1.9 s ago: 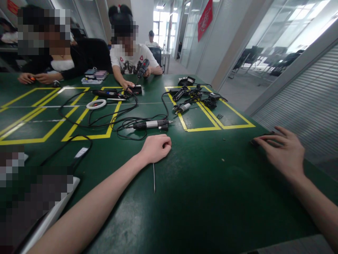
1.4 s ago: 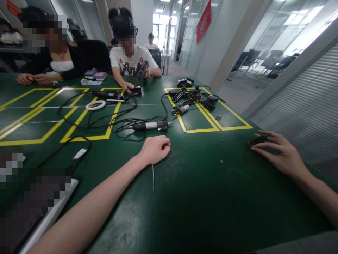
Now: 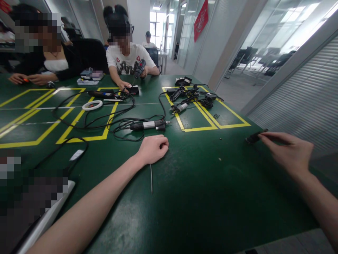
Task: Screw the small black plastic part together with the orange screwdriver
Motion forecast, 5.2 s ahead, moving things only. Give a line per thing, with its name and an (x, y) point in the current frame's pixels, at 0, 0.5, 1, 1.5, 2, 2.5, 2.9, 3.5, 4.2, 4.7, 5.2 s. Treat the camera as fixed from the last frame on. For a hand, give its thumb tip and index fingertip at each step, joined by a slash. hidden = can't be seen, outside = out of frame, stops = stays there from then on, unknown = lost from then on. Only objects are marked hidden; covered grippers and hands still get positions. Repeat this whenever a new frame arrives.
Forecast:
right hand: (260, 136)/(259, 135) (258, 138)/(256, 138) (256, 137)/(256, 138) (255, 137)/(254, 137) (255, 138)/(263, 137) (241, 139)/(265, 131) (245, 139)/(272, 126) (220, 138)/(217, 140) (248, 148)/(248, 146) (266, 143)/(269, 142) (263, 138)/(263, 138)

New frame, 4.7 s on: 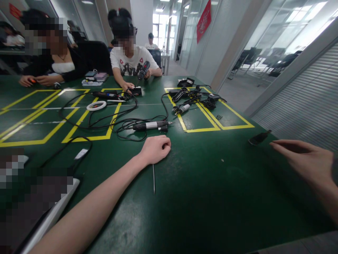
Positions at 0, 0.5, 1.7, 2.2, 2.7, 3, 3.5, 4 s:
small black plastic part: (258, 139) (258, 139) (258, 139) (258, 139) (225, 141) (206, 142) (175, 156) (175, 156)
orange and black screwdriver: (154, 171) (154, 171) (154, 171) (154, 171) (154, 171) (154, 171) (147, 152) (196, 121)
left hand: (166, 145)/(167, 150) (166, 145)/(167, 150) (166, 145)/(167, 150) (166, 145)/(167, 150) (164, 139)/(162, 137) (159, 140)/(154, 138) (154, 131)/(157, 129) (161, 112)/(174, 109)
right hand: (270, 145)/(272, 143) (266, 139)/(266, 139) (256, 141)/(259, 144) (255, 142)/(265, 141) unknown

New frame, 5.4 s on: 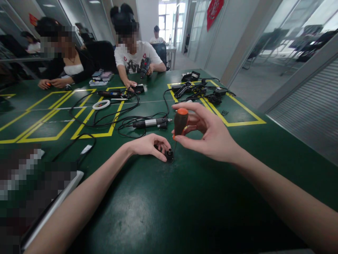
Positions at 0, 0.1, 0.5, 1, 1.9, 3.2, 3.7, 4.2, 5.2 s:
orange and black screwdriver: (179, 128) (180, 126) (177, 135) (183, 128) (181, 128) stops
left hand: (167, 164)/(169, 155) (166, 164)/(168, 155) (166, 163)/(168, 153) (168, 165)/(169, 155) (171, 165)/(171, 151) (170, 163)/(169, 148) (171, 163)/(169, 149) (171, 162)/(174, 150) (170, 162)/(166, 152)
right hand: (175, 139)/(171, 114) (176, 140)/(170, 107) (172, 146)/(171, 136) (175, 138)/(168, 117) (175, 133)/(163, 112) (175, 127)/(164, 106) (172, 128)/(172, 112) (176, 124)/(167, 108) (175, 124)/(170, 115)

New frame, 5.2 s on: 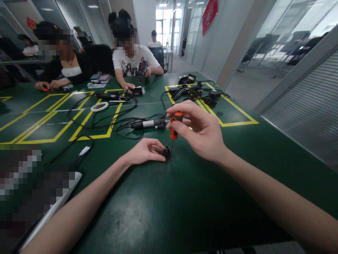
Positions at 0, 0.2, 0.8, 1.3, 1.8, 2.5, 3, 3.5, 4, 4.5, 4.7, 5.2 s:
left hand: (167, 162)/(164, 153) (166, 162)/(165, 153) (165, 159)/(168, 148) (169, 161)/(170, 153) (172, 161)/(170, 153) (170, 160)/(170, 149) (171, 159)/(166, 152) (171, 164)/(173, 149) (164, 163)/(161, 154) (163, 158)/(164, 155) (162, 160)/(167, 152) (164, 163)/(161, 154)
right hand: (170, 125)/(166, 116) (171, 124)/(164, 114) (179, 120)/(167, 113) (177, 124)/(165, 117) (176, 123)/(165, 117) (165, 130)/(162, 121) (163, 124)/(162, 117) (169, 119)/(162, 118) (174, 115)/(166, 121) (174, 114)/(177, 120) (177, 107)/(174, 126) (176, 107)/(169, 124)

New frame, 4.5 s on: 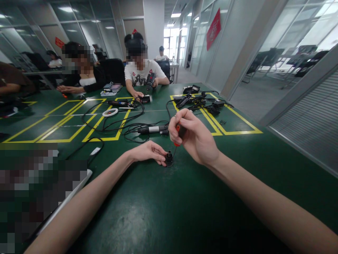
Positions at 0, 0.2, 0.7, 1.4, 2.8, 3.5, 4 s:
left hand: (167, 162)/(168, 159) (166, 164)/(171, 156) (168, 166)/(165, 158) (166, 170)/(166, 157) (170, 166)/(170, 157) stops
right hand: (178, 120)/(180, 124) (181, 114)/(178, 130) (180, 113)/(173, 128) (179, 114)/(174, 129) (176, 117)/(170, 128) (180, 116)/(173, 131) (180, 118)/(173, 129)

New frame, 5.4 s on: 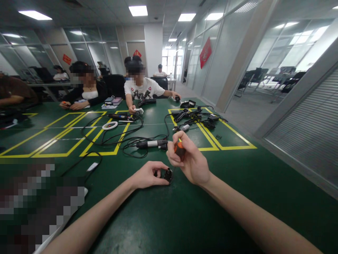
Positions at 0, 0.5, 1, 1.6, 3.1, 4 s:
left hand: (170, 185)/(171, 173) (169, 184)/(168, 174) (166, 185)/(167, 174) (164, 180)/(170, 172) (170, 184)/(174, 173) (171, 185)/(172, 174)
right hand: (180, 136)/(176, 145) (178, 138)/(176, 147) (187, 138)/(180, 149) (178, 139)/(174, 147) (180, 133)/(172, 150) (186, 132)/(173, 150)

